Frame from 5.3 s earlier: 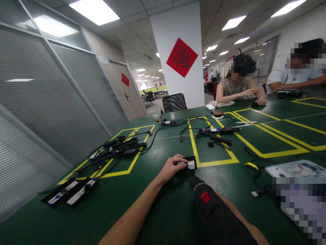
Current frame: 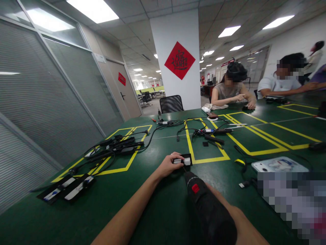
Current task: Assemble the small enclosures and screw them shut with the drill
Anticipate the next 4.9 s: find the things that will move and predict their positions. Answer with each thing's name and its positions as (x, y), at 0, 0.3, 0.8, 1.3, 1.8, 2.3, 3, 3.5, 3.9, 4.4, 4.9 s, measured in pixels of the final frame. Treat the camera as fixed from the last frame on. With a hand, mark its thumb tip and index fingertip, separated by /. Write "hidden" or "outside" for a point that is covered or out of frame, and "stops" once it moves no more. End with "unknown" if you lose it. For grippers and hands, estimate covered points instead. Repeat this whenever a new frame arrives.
black cordless drill with red switch: hidden (217, 211) (201, 212) (203, 219) stops

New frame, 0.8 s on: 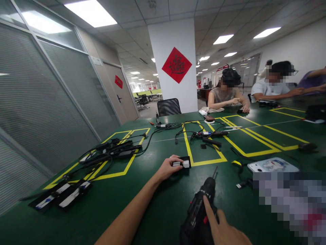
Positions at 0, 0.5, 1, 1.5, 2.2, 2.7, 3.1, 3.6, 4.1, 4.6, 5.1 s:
right hand: (215, 236)/(203, 200) (199, 222)/(190, 186) (209, 201)/(195, 181) (187, 165)/(184, 166) (189, 170)/(185, 164) (188, 170)/(185, 164) (189, 171)/(186, 161) (192, 169)/(190, 157) (192, 170)/(188, 160) (194, 168)/(190, 164) (197, 166)/(191, 164)

